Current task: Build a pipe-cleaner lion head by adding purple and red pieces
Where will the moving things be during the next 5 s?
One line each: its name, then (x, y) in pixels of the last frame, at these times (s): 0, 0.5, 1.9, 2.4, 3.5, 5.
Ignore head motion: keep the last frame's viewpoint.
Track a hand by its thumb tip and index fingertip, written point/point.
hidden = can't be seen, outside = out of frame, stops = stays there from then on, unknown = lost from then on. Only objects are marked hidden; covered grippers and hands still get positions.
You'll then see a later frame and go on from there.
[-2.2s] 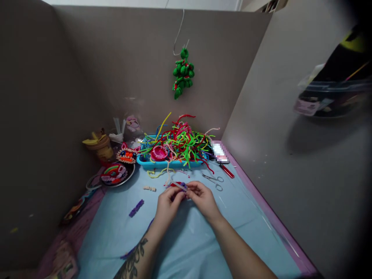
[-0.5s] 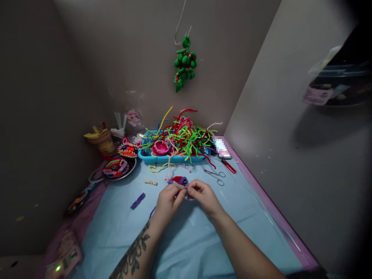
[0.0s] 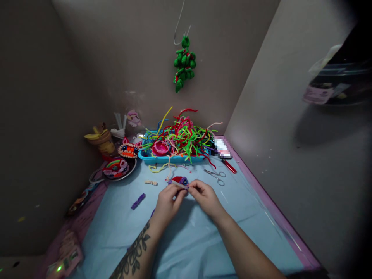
purple pipe cleaner: (188, 188) (186, 186) (192, 199) (191, 197) (187, 186) (186, 189)
thin translucent white stick: (180, 184) (177, 184) (184, 195) (184, 191) (178, 184) (178, 187)
left hand: (185, 191)/(188, 190) (186, 188)/(186, 194) (185, 198)/(192, 198) (182, 195)/(191, 196) (185, 189)/(187, 188) (183, 191)/(186, 191)
right hand: (189, 188)/(188, 191) (190, 187)/(187, 188) (192, 197)/(189, 203) (191, 196)/(188, 201) (192, 187)/(187, 185) (189, 192)/(184, 192)

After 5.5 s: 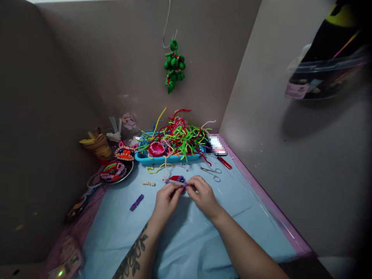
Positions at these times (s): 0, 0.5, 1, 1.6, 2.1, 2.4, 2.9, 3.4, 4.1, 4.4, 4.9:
left hand: (182, 190)/(184, 189) (182, 190)/(184, 191) (179, 186)/(179, 195) (180, 190)/(183, 190) (179, 188)/(182, 187) (180, 189)/(183, 189) (181, 189)/(183, 190) (182, 189)/(184, 188) (181, 186)/(183, 188) (178, 186)/(180, 187) (179, 190)/(182, 185)
right hand: (189, 186)/(186, 187) (188, 186)/(186, 188) (185, 190)/(184, 192) (183, 188)/(180, 191) (187, 185)/(185, 186) (188, 185)/(185, 186) (187, 187)/(185, 187) (187, 186)/(183, 186) (188, 186)/(184, 189) (184, 189)/(182, 184) (183, 188)/(185, 196)

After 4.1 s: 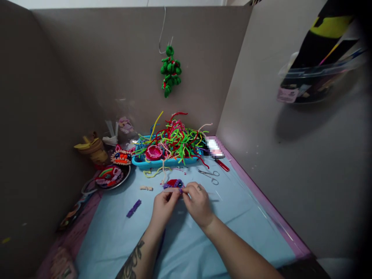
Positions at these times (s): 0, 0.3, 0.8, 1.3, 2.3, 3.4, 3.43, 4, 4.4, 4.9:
right hand: (186, 191)/(182, 193) (182, 194)/(179, 188) (181, 192)/(183, 201) (182, 193)/(181, 194) (181, 196)/(180, 189) (183, 191)/(182, 192) (183, 190)/(182, 191) (185, 191)/(181, 192) (181, 196)/(179, 193) (181, 195)/(182, 204)

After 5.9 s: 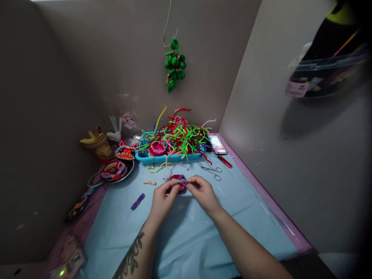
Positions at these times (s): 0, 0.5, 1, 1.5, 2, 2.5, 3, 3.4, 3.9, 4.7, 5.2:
purple pipe cleaner: (185, 183) (184, 183) (182, 186) (184, 190) (185, 185) (185, 184) (185, 186) (185, 185) (185, 190) (185, 187) (185, 185)
left hand: (179, 186)/(182, 184) (181, 186)/(183, 184) (178, 183)/(180, 186) (179, 188)/(183, 188) (180, 186)/(184, 186) (182, 187)/(185, 185) (182, 186)/(183, 187) (183, 187)/(184, 186) (182, 191)/(184, 191) (178, 186)/(181, 187) (181, 188)/(181, 189)
right hand: (187, 184)/(186, 185) (190, 184)/(187, 185) (186, 188)/(184, 186) (185, 187)/(186, 195) (188, 184)/(187, 186) (190, 184)/(188, 184) (188, 186)/(186, 188) (188, 187)/(185, 189) (186, 187)/(184, 195) (185, 188)/(188, 188) (191, 186)/(190, 188)

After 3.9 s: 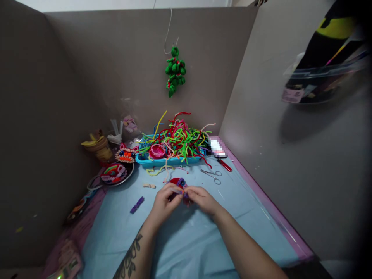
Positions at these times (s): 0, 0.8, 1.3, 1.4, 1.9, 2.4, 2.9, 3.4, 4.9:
purple pipe cleaner: (184, 194) (184, 191) (185, 189) (184, 190) (184, 193) (185, 186) stops
thin translucent white stick: (177, 191) (177, 189) (177, 189) (176, 188) (177, 190) (178, 183) (177, 184) stops
left hand: (182, 194)/(183, 195) (177, 189)/(181, 190) (181, 191)/(181, 192) (180, 191)/(181, 192) (179, 191)/(181, 193) (177, 189)/(179, 186) (178, 188)/(178, 188) (180, 189)/(179, 190) (176, 188)/(178, 188)
right hand: (186, 191)/(183, 199) (185, 192)/(188, 192) (190, 190)/(190, 192) (190, 191)/(189, 193) (187, 191)/(182, 195) (188, 186)/(188, 194) (188, 188)/(186, 188) (191, 189)/(189, 191) (187, 187)/(188, 193)

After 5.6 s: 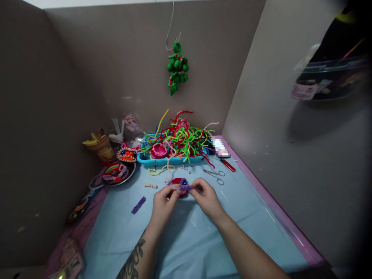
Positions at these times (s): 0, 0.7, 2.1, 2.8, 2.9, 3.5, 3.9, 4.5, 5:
thin translucent white stick: (177, 188) (176, 187) (176, 187) (172, 184) (172, 184) (169, 186) (169, 184) (168, 184) (165, 183)
left hand: (179, 190)/(182, 186) (177, 189)/(180, 188) (180, 188)/(181, 184) (176, 186)/(169, 180) (176, 187)/(171, 179) (175, 186)/(170, 176) (174, 185)/(170, 178) (174, 186)/(167, 181) (170, 184)/(163, 178)
right hand: (190, 189)/(191, 188) (187, 193)/(185, 187) (192, 189)/(191, 192) (188, 190)/(185, 190) (188, 190)/(188, 200) (188, 191)/(188, 198) (187, 192)/(187, 195) (189, 194)/(187, 195) (185, 195)/(181, 195)

